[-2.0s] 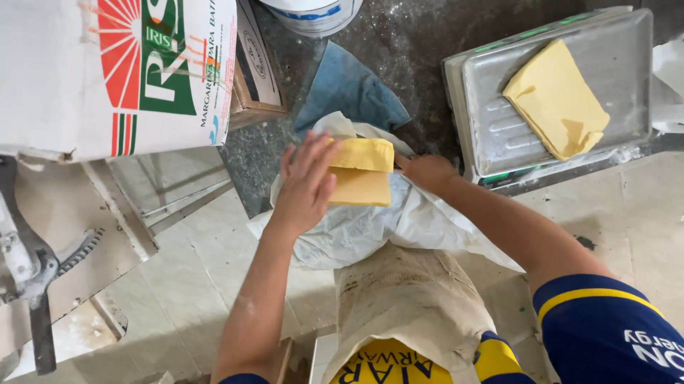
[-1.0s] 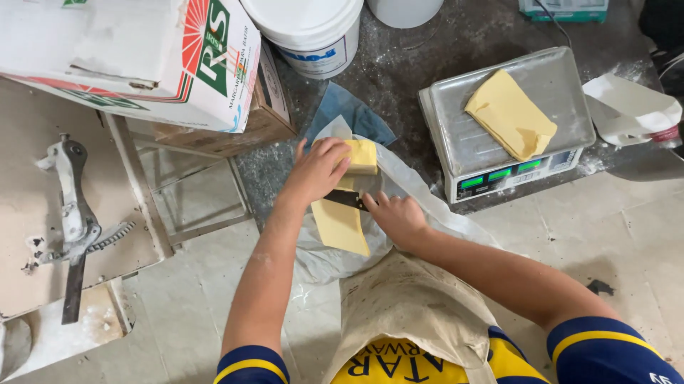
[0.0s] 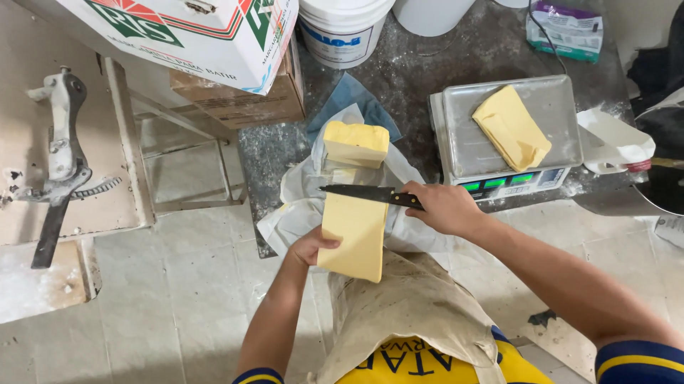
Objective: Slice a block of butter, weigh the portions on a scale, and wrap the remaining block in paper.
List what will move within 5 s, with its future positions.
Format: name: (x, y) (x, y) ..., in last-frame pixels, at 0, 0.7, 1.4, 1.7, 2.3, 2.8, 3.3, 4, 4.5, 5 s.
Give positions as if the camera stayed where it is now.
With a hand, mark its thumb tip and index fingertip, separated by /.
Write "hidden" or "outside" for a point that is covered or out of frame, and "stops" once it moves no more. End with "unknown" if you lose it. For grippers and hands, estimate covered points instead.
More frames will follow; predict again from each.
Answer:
large butter slice: (353, 236) (310, 268) (331, 257) (378, 239) (473, 202) (467, 220) (560, 131) (513, 135) stops
long butter strip: hidden hidden hidden hidden hidden (403, 213) (350, 224) (415, 261) (467, 201) (519, 120)
left hand: (342, 245)/(348, 224) (304, 281)/(309, 256) (343, 279)/(334, 257) (383, 264)/(366, 232) (445, 253)/(434, 211) (439, 230)/(436, 220) (377, 240)/(376, 229) (420, 279)/(413, 280) (407, 245)/(403, 218) (373, 266)/(369, 251)
right hand: (409, 214)/(408, 196) (424, 211)/(417, 191) (375, 227)/(365, 216) (400, 234)/(395, 223) (507, 210)/(505, 199) (503, 223)/(496, 213) (595, 150)/(588, 148) (438, 270)/(436, 256) (510, 213)/(505, 203) (479, 217)/(476, 206)

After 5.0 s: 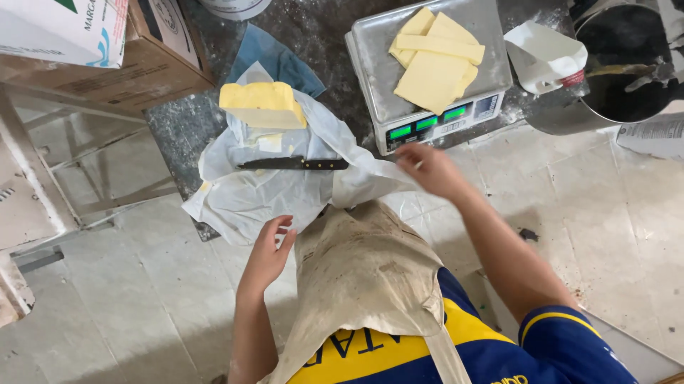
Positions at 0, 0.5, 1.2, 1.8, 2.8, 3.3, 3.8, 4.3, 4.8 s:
yellow butter block: (262, 105) (262, 105) (262, 105) (262, 105) (262, 105) (262, 105) (264, 73) stops
black-handled knife: (294, 163) (288, 163) (267, 154) (261, 96) (265, 104) (278, 118) (284, 125) (271, 133) (260, 141)
square butter slice: hidden hidden hidden hidden hidden hidden (239, 122) (266, 140) (248, 178)
left hand: (295, 232)/(292, 217) (268, 240)/(265, 228) (195, 174)/(195, 165) (179, 65)/(175, 65) (199, 77)/(198, 79) (226, 106)/(208, 97) (228, 76)/(228, 51) (272, 149)/(271, 143) (216, 188)/(209, 179)
right hand: (400, 163)/(397, 151) (332, 176)/(326, 158) (312, 167)/(311, 156) (302, 106)/(318, 97) (306, 119)/(317, 111) (314, 132)/(321, 125) (316, 139)/(324, 132) (303, 143)/(319, 142) (293, 157)/(294, 140)

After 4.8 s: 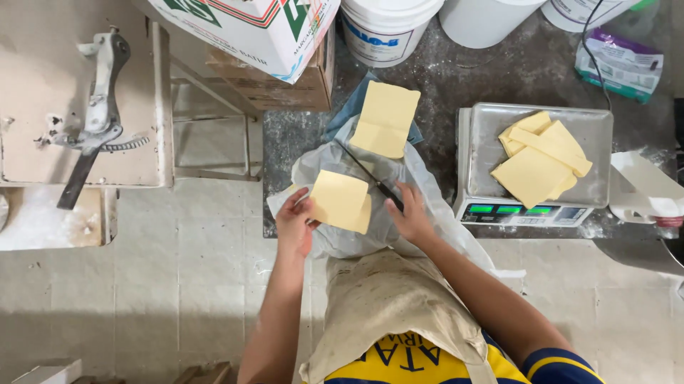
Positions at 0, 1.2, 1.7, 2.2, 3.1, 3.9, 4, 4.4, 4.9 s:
square butter slice: (340, 201) (368, 237) (401, 233) (412, 250) (446, 241) (430, 258) (428, 256) (421, 250) (392, 252)
short butter strip: hidden (515, 223) (569, 169) stops
left hand: (311, 199)/(306, 189) (354, 244)/(354, 229) (391, 235)/(390, 223) (408, 247)/(409, 238) (446, 246)/(444, 223) (427, 272)/(422, 271) (424, 269)/(419, 269) (417, 266)/(411, 267) (383, 254)/(382, 245)
right hand: (391, 199)/(393, 183) (520, 210)/(531, 192) (473, 225)/(485, 201) (428, 249)/(432, 238) (470, 244)/(476, 232) (445, 250)/(442, 240) (442, 247)/(441, 239) (432, 242)/(433, 234) (569, 220)/(563, 212)

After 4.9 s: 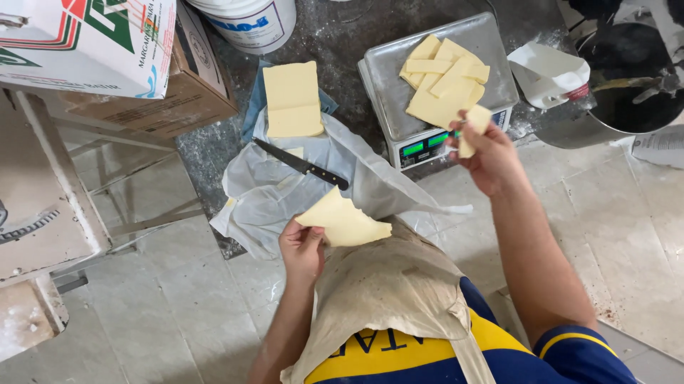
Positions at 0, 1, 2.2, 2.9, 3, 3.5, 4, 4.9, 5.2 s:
yellow butter block: (293, 99) (293, 99) (293, 99) (300, 101) (299, 101) (287, 104) (289, 146) (285, 155) (288, 182)
white wrapping paper: (302, 187) (302, 187) (302, 187) (302, 187) (302, 187) (302, 187) (302, 187) (302, 176) (289, 170)
blue cloth: (256, 101) (256, 101) (256, 101) (256, 101) (256, 101) (256, 101) (289, 129) (321, 45) (321, 45)
square butter slice: (342, 221) (442, 67) stops
small butter piece: (473, 130) (589, 170) (311, 192) (298, 95) (298, 95) hidden hidden hidden hidden
left hand: (319, 225)/(318, 218) (322, 167)/(330, 165) (304, 181)/(303, 171) (277, 80)/(269, 82) (281, 73)/(272, 79) (276, 106)/(251, 93) (287, 159)/(257, 134) (289, 190)/(269, 164) (289, 221)/(272, 183)
right hand: (467, 123)/(463, 118) (583, 159)/(600, 137) (310, 201)/(309, 157) (315, 80)/(328, 72) (308, 81)/(324, 74) (308, 121)/(319, 97) (306, 128)/(303, 108) (331, 152)/(346, 122) (332, 162)/(340, 147)

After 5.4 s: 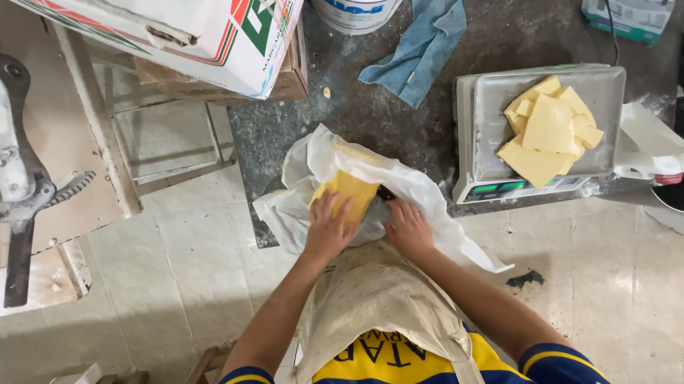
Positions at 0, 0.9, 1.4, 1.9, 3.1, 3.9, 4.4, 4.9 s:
yellow butter block: (344, 195) (340, 203) (332, 192) (331, 194) (331, 194) (331, 194) (331, 177) (335, 173)
black-handled knife: (384, 192) (380, 191) (408, 214) (428, 149) (392, 118) hidden hidden hidden
white wrapping paper: (360, 197) (350, 203) (350, 203) (350, 203) (329, 212) (337, 175) (331, 172) (329, 170)
left hand: (356, 223)/(352, 197) (356, 199)/(359, 175) (349, 205)/(351, 172) (300, 218)/(268, 211) (267, 233)/(235, 231) (221, 139)/(211, 143) (309, 214)/(297, 193) (307, 213)/(296, 190)
right hand: (384, 221)/(386, 206) (389, 208)/(390, 185) (432, 251)/(442, 235) (442, 202)/(451, 181) (381, 155)/(414, 120) (439, 97)/(452, 74) (331, 220)/(292, 196) (327, 217)/(319, 194)

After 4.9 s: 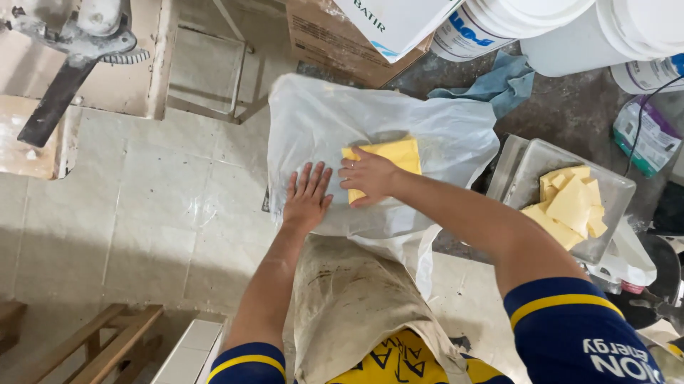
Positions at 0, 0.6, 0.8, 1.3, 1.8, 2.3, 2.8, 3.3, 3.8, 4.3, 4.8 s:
yellow butter block: (383, 170) (413, 162) (437, 163) (525, 158) (477, 182) (394, 150) stops
white wrapping paper: (372, 165) (369, 165) (370, 162) (373, 168) (369, 166) (369, 169) (378, 175) (378, 193) (385, 221) (373, 264) (374, 166)
left hand: (332, 197)/(329, 171) (331, 198)/(330, 171) (331, 197)/(330, 171) (329, 197)/(327, 172) (334, 205)/(333, 168) (276, 213)/(248, 210) (326, 248)/(310, 228) (295, 268)/(297, 253) (264, 302)/(262, 294) (227, 305)/(225, 272) (295, 141)/(273, 125)
right hand: (352, 208)/(351, 184) (422, 179)/(390, 166) (423, 165)/(421, 166) (549, 178)/(569, 160) (487, 182)/(506, 163) (412, 147)/(422, 144) (432, 269)/(432, 274) (436, 288)/(437, 290) (498, 325)/(490, 334) (519, 315)/(501, 301) (517, 236)/(539, 214)

